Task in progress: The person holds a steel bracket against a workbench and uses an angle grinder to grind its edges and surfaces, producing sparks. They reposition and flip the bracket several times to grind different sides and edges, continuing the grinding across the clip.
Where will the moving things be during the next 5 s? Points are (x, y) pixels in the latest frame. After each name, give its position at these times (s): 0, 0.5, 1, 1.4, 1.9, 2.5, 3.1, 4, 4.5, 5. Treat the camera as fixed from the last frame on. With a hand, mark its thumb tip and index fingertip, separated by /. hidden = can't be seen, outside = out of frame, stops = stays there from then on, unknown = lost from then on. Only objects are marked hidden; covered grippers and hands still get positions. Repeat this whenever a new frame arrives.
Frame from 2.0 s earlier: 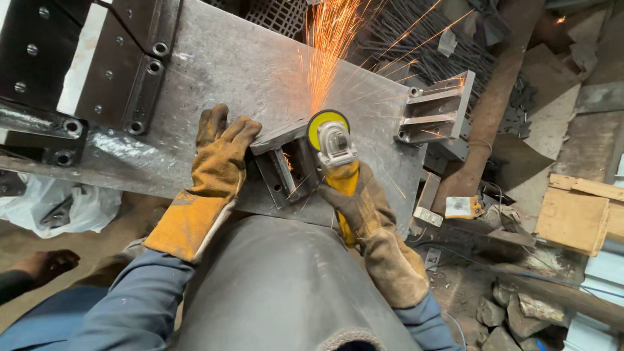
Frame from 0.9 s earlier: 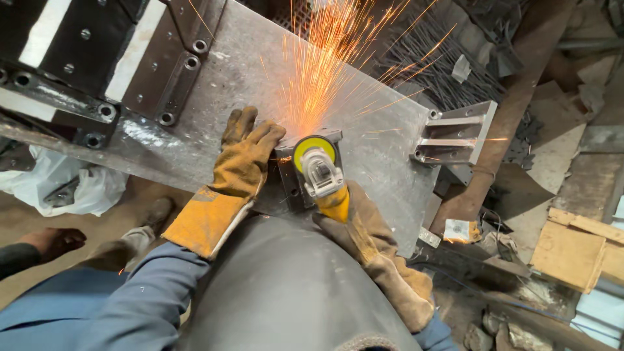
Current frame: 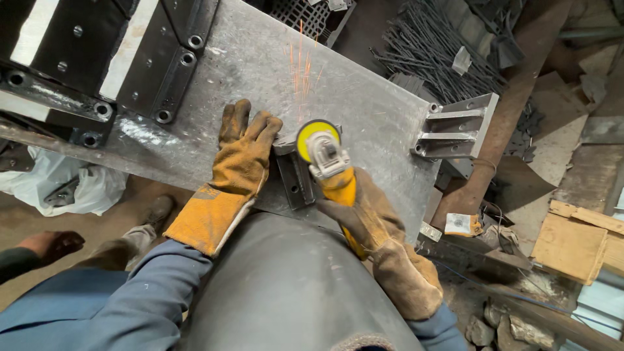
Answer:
yellow angle grinder: (336, 183) (363, 169) (335, 177) (347, 168) (348, 175) (389, 163) (339, 173) (334, 179) (367, 177) (356, 195)
right hand: (322, 205)/(338, 173) (341, 185)/(362, 158) (318, 195)/(339, 169) (333, 191)/(352, 163) (333, 198)/(343, 165) (364, 178)/(375, 153) (326, 195)/(342, 167) (323, 201)/(340, 169) (353, 197)/(360, 165) (342, 215)/(346, 183)

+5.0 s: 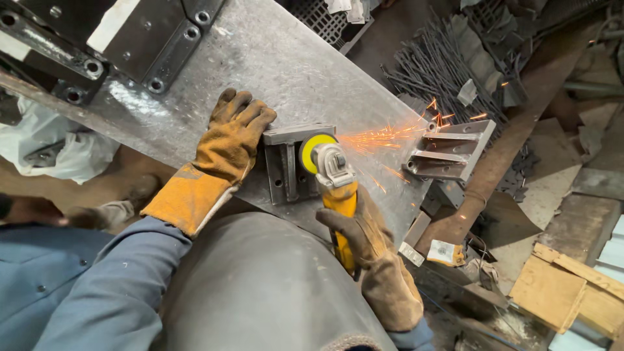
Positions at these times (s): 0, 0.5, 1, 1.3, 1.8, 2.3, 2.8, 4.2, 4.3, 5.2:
yellow angle grinder: (339, 198) (341, 197) (343, 221) (342, 210) (341, 250) (339, 202) (320, 211) (323, 215) (321, 203) (377, 186)
right hand: (322, 216)/(331, 185) (324, 215)/(333, 173) (325, 237)/(332, 204) (325, 226)/(331, 192) (320, 264)/(332, 226) (320, 218)/(330, 182) (298, 229)/(312, 194) (303, 233)/(316, 199) (301, 221)/(318, 191) (361, 194)/(372, 168)

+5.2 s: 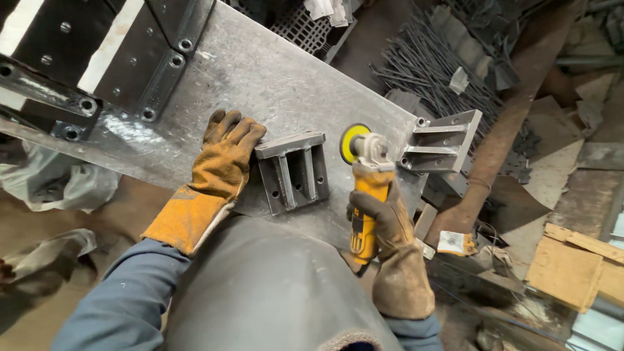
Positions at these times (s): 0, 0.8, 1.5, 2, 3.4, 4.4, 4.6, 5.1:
yellow angle grinder: (371, 187) (391, 197) (391, 192) (389, 193) (384, 224) (346, 164) (316, 167) (324, 167)
ribbed steel bracket: (293, 173) (301, 176) (307, 168) (283, 180) (261, 158) stops
left hand: (249, 146)/(263, 129) (308, 150)/(299, 128) (315, 128)/(297, 108) (271, 174)/(236, 138) (254, 173)/(238, 120) (255, 187)/(232, 123) (253, 185)/(233, 122) (254, 177)/(235, 122)
right hand: (356, 197)/(365, 169) (408, 198)/(369, 182) (406, 190)/(365, 179) (406, 190)/(368, 175) (375, 234)/(382, 194) (339, 202)/(372, 163) (302, 200)/(330, 157) (309, 204)/(337, 164)

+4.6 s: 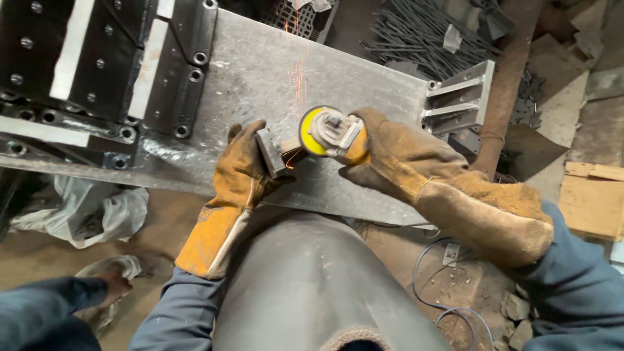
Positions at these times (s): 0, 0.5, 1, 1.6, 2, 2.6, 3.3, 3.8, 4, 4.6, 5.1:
yellow angle grinder: (355, 144) (364, 143) (386, 124) (338, 133) (403, 124) (332, 149) (404, 175) (343, 187) (343, 185) (403, 185) (425, 191)
left hand: (289, 177)/(260, 122) (289, 170)/(262, 121) (292, 181)/(261, 121) (293, 178)/(261, 122) (293, 180)/(262, 121) (293, 172)/(261, 121) (273, 166)/(257, 118) (260, 158)/(258, 121) (260, 157)/(259, 120) (286, 182)/(252, 119) (291, 164)/(266, 112)
right hand: (349, 178)/(365, 133) (357, 180)/(373, 138) (398, 175)/(415, 136) (338, 167)/(349, 125) (409, 177)/(426, 138) (341, 177)/(350, 134) (378, 190)/(398, 153) (333, 213)/(339, 167) (334, 212)/(339, 166) (379, 200)/(379, 168) (422, 195)/(413, 163)

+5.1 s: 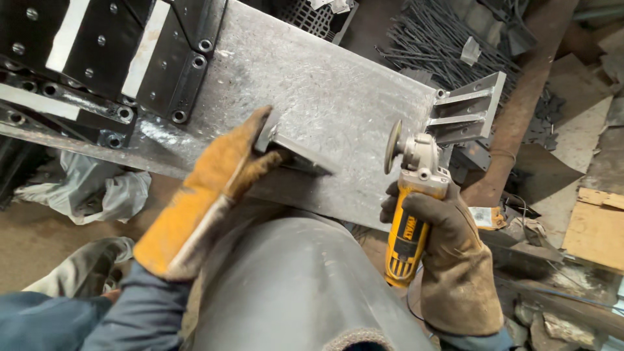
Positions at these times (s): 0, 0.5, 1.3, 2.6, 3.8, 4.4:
yellow angle grinder: (416, 200) (380, 179) (347, 146) (340, 146) stops
ribbed steel bracket: (290, 151) (281, 171) (279, 163) (272, 161) stops
left hand: (283, 159)/(263, 105) (272, 158)/(258, 127) (302, 185)/(267, 152) (292, 186)/(275, 163) (291, 187)/(270, 151) (291, 189)/(272, 146)
right hand: (412, 203)/(407, 170) (361, 177)/(361, 146) (321, 147)/(322, 121) (315, 151)/(307, 114) (312, 151)/(307, 113) (310, 152)/(313, 119)

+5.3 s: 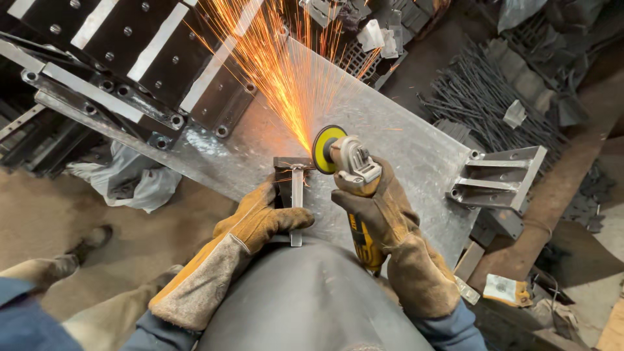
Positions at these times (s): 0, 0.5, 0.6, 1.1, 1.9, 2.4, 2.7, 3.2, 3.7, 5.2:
yellow angle grinder: (361, 198) (360, 190) (359, 190) (359, 192) (360, 194) (424, 222) (444, 229) (457, 214) (374, 146) (363, 163)
ribbed steel bracket: (293, 192) (294, 192) (294, 193) (296, 192) (296, 192) (294, 187) (305, 186) (305, 181) (304, 186) (306, 190)
left hand: (310, 220)/(302, 173) (308, 221)/(302, 171) (307, 222)/(300, 173) (309, 220)/(298, 179) (310, 221)/(299, 177) (301, 251)/(305, 229) (332, 245)/(331, 233) (383, 263)/(385, 215) (435, 268)/(454, 221) (420, 212)/(438, 192)
right hand: (334, 191)/(347, 161) (334, 189)/(338, 160) (335, 189)/(340, 161) (334, 190)/(336, 158) (337, 192)/(341, 158) (427, 211)/(427, 188) (447, 219)/(445, 194) (442, 204)/(449, 175) (347, 172)/(356, 130) (350, 208)/(361, 156)

